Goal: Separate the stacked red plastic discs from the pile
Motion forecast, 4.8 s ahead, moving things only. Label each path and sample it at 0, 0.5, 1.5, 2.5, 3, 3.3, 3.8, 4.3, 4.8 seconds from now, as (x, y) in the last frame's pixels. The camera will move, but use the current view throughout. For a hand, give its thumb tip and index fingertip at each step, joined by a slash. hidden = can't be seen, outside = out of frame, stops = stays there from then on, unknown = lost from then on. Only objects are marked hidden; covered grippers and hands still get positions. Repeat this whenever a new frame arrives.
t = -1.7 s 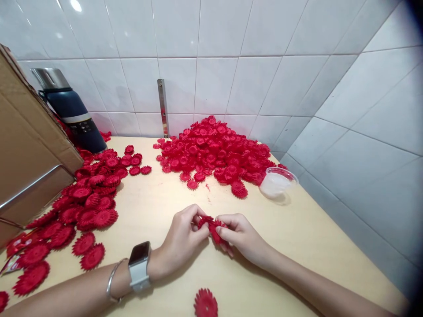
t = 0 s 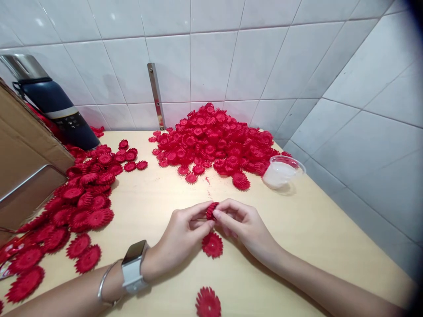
red toothed disc stack: (212, 211) (212, 211) (213, 212) (211, 216) (211, 213) (210, 214) (209, 212) (203, 213) (204, 211)
thin red toothed disc: hidden hidden hidden hidden hidden hidden hidden (225, 208) (231, 191)
left hand: (217, 222)/(224, 205) (216, 223)/(224, 206) (213, 224)/(223, 207) (209, 221)/(218, 210) (206, 216)/(214, 207) (206, 218)/(215, 207) (210, 220)/(217, 207) (202, 214)/(208, 209) (204, 210)/(206, 205)
right hand: (214, 211)/(219, 219) (211, 217)/(215, 219) (213, 218)/(215, 222) (218, 226)/(221, 227) unknown

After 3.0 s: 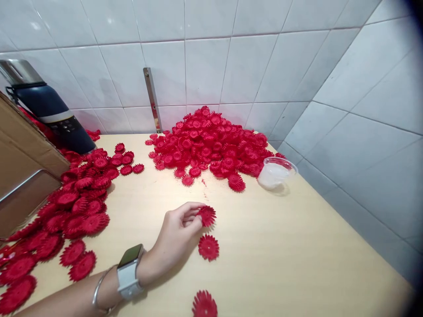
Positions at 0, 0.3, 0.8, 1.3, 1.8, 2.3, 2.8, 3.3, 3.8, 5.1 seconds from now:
red toothed disc stack: (207, 216) (206, 217) (205, 215) (199, 215) (200, 214) (205, 208) (205, 207) stops
thin red toothed disc: hidden hidden hidden (221, 210) (226, 193) (209, 182) stops
left hand: (202, 219)/(210, 209) (202, 221)/(210, 210) (206, 222)/(213, 210) (199, 217)/(204, 211) (200, 212)/(202, 207) (211, 218)/(213, 202) (209, 214)/(209, 205) (210, 213)/(212, 204) (210, 215)/(213, 205) (207, 210)/(204, 205)

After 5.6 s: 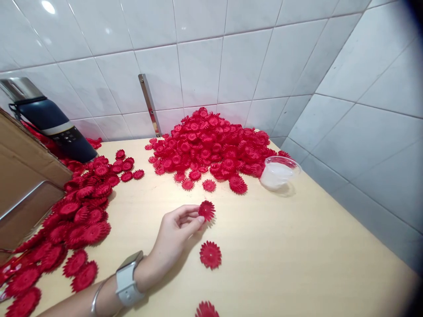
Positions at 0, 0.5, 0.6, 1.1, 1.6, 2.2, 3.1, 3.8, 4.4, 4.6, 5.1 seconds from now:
red toothed disc stack: (207, 211) (206, 211) (205, 211) (204, 214) (205, 214) (205, 214) (203, 225) (206, 223) (208, 228) (206, 226) (207, 231)
left hand: (206, 217)/(205, 211) (207, 219)/(205, 211) (208, 220)/(207, 212) (209, 222)/(211, 215) (210, 222)/(211, 215) (211, 222)/(211, 215) (203, 219)/(205, 228) (205, 229)/(205, 229) (204, 229)/(202, 238) (206, 227)/(206, 240) (207, 237)/(209, 247)

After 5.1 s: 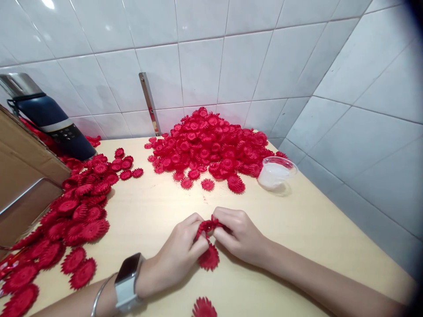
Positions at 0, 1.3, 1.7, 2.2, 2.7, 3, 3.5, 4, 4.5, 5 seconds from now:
red toothed disc stack: (206, 228) (203, 221) (207, 228) (212, 230) (198, 222) (196, 233) stops
red toothed disc: hidden (216, 218) (223, 224) (230, 222) (220, 196) (213, 209) (212, 213) stops
left hand: (206, 234)/(208, 244) (207, 223)/(212, 232) (212, 232)/(225, 247) (216, 233)/(233, 251) (197, 225)/(190, 234) (198, 213)/(196, 227) (206, 217)/(208, 220) stops
right hand: (219, 226)/(227, 235) (207, 225)/(217, 238) (222, 237)/(222, 247) (232, 229)/(236, 244) (217, 198)/(218, 210) (214, 207)/(204, 206) (212, 211)/(213, 207) (212, 213)/(218, 212) stops

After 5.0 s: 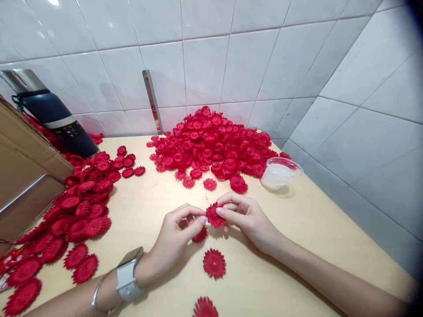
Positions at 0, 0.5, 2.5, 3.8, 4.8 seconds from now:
red toothed disc: (216, 215) (216, 215) (201, 204) (199, 206) (222, 176)
left hand: (206, 218)/(210, 221) (205, 220)/(211, 221) (198, 207)/(203, 213) (197, 211)/(201, 215) (186, 199)/(187, 205)
right hand: (216, 211)/(218, 210) (216, 210)/(218, 210) (203, 198)/(228, 236) (203, 209)/(200, 210) (227, 166)/(235, 169)

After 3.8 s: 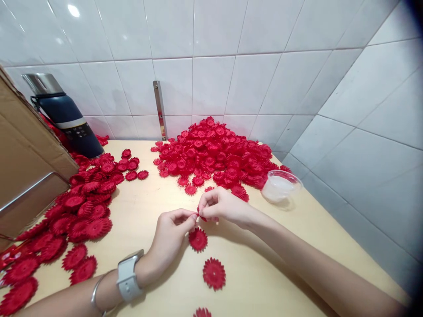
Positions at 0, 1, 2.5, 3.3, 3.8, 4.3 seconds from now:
red toothed disc: (202, 212) (225, 185) (201, 210) stops
left hand: (199, 217)/(204, 222) (189, 205)/(189, 211) (201, 216)/(197, 208) (201, 215)/(197, 208) (201, 215)/(196, 208) (201, 219)/(197, 207)
right hand: (206, 216)/(203, 216) (231, 175)/(239, 179) (199, 211)/(202, 211) (202, 217)/(204, 215) (203, 215)/(204, 215) (205, 214)/(203, 215)

